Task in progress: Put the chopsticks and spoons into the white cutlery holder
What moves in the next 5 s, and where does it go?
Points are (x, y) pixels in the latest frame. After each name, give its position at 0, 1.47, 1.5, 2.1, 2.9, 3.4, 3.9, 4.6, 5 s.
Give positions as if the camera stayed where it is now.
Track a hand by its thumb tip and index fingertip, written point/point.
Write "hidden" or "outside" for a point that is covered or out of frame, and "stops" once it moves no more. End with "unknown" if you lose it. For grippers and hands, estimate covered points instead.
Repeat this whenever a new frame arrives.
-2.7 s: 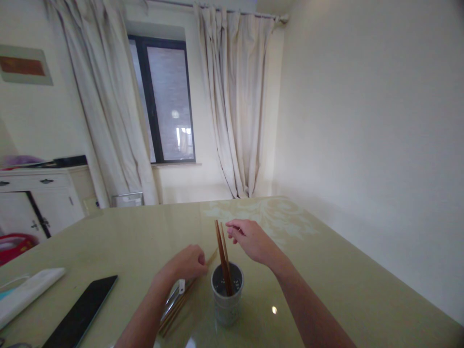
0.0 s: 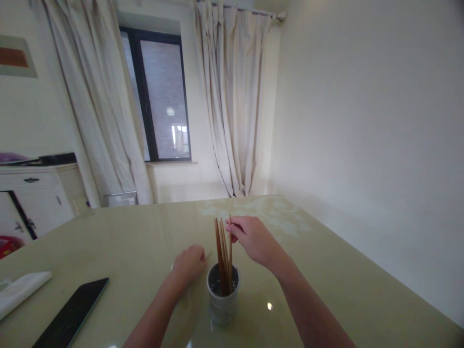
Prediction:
white ceramic spoon: hidden (177, 277) (177, 276) (185, 263) (226, 261) (225, 273) (226, 282) stops
large metal spoon: (168, 296) (168, 296) (168, 296) (168, 296) (168, 296) (171, 284) (175, 270) (215, 248) (214, 255)
wooden chopstick: (205, 259) (230, 255) (230, 255) (231, 232) stops
left hand: (203, 259)/(203, 261) (177, 260)/(180, 256) (177, 261)/(180, 257) (194, 238)/(191, 242) (188, 260)/(191, 258) (187, 263)/(190, 262) (197, 229)/(194, 235) (201, 227)/(204, 230) (198, 262)/(200, 257)
right hand: (228, 226)/(229, 240) (221, 226)/(215, 224) (220, 227)/(214, 225) (220, 217)/(216, 222) (225, 243)/(225, 246) (224, 258)/(228, 260) (223, 263)/(229, 264) (225, 220)/(222, 222) (219, 232)/(217, 238)

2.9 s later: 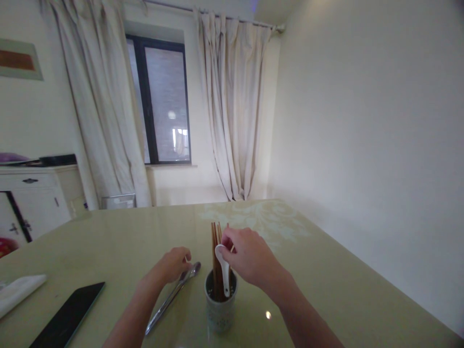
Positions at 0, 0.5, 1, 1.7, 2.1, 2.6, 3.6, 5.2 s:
white ceramic spoon: (224, 265) (223, 278) (224, 287) (225, 286) stops
large metal spoon: (168, 299) (168, 288) (175, 273) (216, 251) (215, 258) (213, 277) (214, 273) (213, 267)
long thin metal spoon: (174, 297) (174, 297) (174, 297) (174, 297) (177, 295) (177, 298) (226, 266) (224, 262)
bundle of wooden chopsticks: (217, 261) (217, 261) (217, 261) (217, 261) (217, 261) (217, 261) (217, 261) (217, 251)
left hand: (186, 264)/(189, 262) (185, 267)/(188, 266) (196, 233)/(193, 239) (200, 231)/(203, 234) (196, 266)/(198, 261) (194, 270)/(197, 267) (222, 222)/(219, 221) (218, 283)/(219, 259)
right hand: (223, 247)/(224, 250) (222, 262)/(226, 264) (222, 268)/(227, 269) (224, 224)/(221, 225) (218, 236)/(216, 242) (220, 257)/(219, 264) (221, 229)/(220, 225) (237, 259)/(227, 268)

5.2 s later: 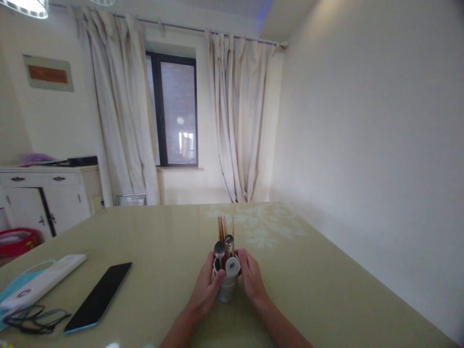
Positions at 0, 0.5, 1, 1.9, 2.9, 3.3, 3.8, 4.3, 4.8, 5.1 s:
white cutlery holder: (227, 280) (231, 275) (242, 263) (267, 252) (264, 251) (243, 254) (225, 270) (221, 274) stops
white ceramic spoon: (232, 268) (236, 265) (245, 251) (270, 240) (268, 241) (247, 245) (229, 258) (226, 263) stops
large metal spoon: (220, 256) (225, 253) (237, 239) (262, 230) (259, 230) (237, 235) (217, 249) (213, 255) stops
long thin metal spoon: (229, 249) (235, 247) (247, 237) (272, 229) (268, 227) (244, 230) (225, 241) (222, 243) (220, 247) (221, 248)
bundle of wooden chopsticks: (223, 242) (228, 237) (242, 230) (267, 220) (263, 220) (239, 224) (219, 236) stops
left hand: (224, 267)/(225, 250) (237, 290)/(233, 259) (235, 285)/(224, 254) (237, 279)/(224, 254) (218, 256)/(206, 277) (218, 255)/(215, 266) (200, 249)/(210, 243) (219, 215)/(224, 218) (224, 220)/(227, 222) (228, 221)/(228, 224)
right hand: (240, 249)/(231, 257) (243, 254)/(230, 246) (233, 257)/(243, 241) (255, 242)/(277, 232) (254, 239)/(268, 236) (236, 251)/(248, 239) (219, 272)/(228, 250) (217, 281)/(224, 255) stops

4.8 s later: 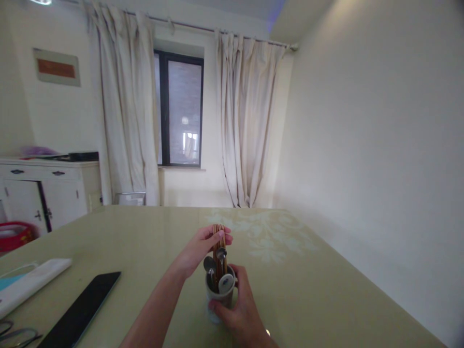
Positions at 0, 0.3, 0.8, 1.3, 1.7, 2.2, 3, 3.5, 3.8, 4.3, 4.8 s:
bundle of wooden chopsticks: (219, 253) (216, 254) (222, 260) (225, 268) (222, 259) (216, 216) (184, 302) (186, 313) (195, 298) (193, 303) (193, 303)
left hand: (227, 230)/(229, 232) (231, 232)/(231, 234) (234, 239)/(234, 239) (235, 247)/(234, 249) (233, 236)/(230, 236) (215, 189)/(213, 190) (200, 252)/(194, 257) (196, 261)/(196, 251) (194, 319)/(201, 284) (201, 316)/(206, 289) (201, 309)/(201, 300)
right hand: (214, 303)/(224, 270) (214, 303)/(224, 269) (214, 301)/(224, 269) (214, 299)/(224, 269) (215, 298)/(223, 268) stops

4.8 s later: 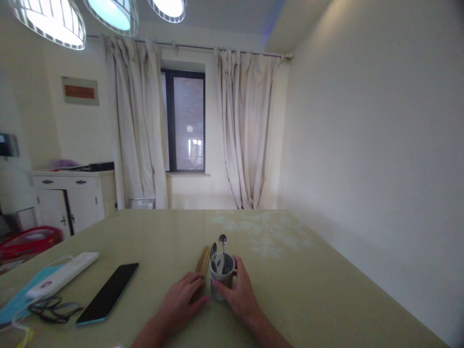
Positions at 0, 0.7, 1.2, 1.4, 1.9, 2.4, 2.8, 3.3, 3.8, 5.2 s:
white ceramic spoon: (220, 263) (220, 263) (220, 263) (220, 263) (220, 263) (220, 263) (225, 263) (229, 254) (225, 253) (184, 260)
large metal spoon: (213, 254) (216, 255) (183, 254) (187, 266) (187, 263) (188, 258) stops
long thin metal spoon: (223, 248) (223, 248) (223, 248) (228, 254) (225, 244) (179, 250) (182, 259) (172, 279) stops
left hand: (207, 296)/(207, 290) (219, 248)/(220, 253) (191, 234)/(188, 242) (193, 251)/(192, 258) (204, 225)/(209, 224) (176, 252)/(181, 250) (175, 263)/(179, 262) (177, 265)/(181, 266) (203, 265)/(207, 252) (177, 264)/(178, 268)
right hand: (217, 282)/(225, 258) (217, 285)/(229, 254) (231, 261)/(236, 246) (230, 239)/(231, 236) (231, 209)/(227, 211) (227, 249)/(230, 247) (233, 260)/(231, 261) (238, 248)/(237, 252) (239, 255)/(236, 258) (231, 265)/(228, 256)

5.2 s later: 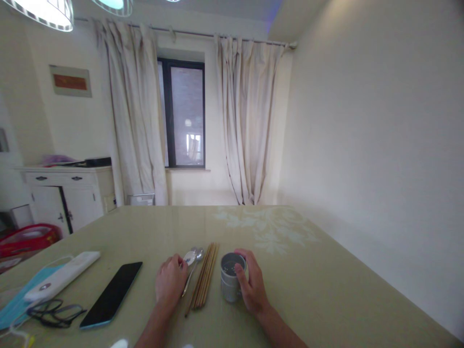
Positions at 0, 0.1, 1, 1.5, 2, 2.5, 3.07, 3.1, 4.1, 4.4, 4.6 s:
white cutlery holder: (233, 277) (232, 278) (231, 276) (231, 276) (231, 277) (229, 283) (226, 291) stops
wooden chopstick: hidden hidden hidden hidden hidden (212, 258) (226, 253) (229, 253) (229, 239) (229, 243) (229, 245)
left hand: (181, 262)/(182, 266) (183, 262)/(183, 267) (206, 275)/(212, 267) (200, 281)/(208, 269) (204, 277)/(206, 276) (207, 269)/(206, 275) (213, 270)/(215, 267) (214, 272)/(217, 269) (203, 273)/(203, 276) (203, 275)/(204, 278) (203, 276)/(205, 279)
right hand: (238, 264)/(234, 254) (239, 265)/(235, 254) (228, 273)/(237, 250) (228, 271)/(237, 249) (227, 272)/(236, 249) (225, 282)/(233, 252) (241, 268)/(235, 251) (241, 266)/(235, 251) (229, 228)/(228, 214) (230, 232)/(228, 207) (231, 235)/(230, 204)

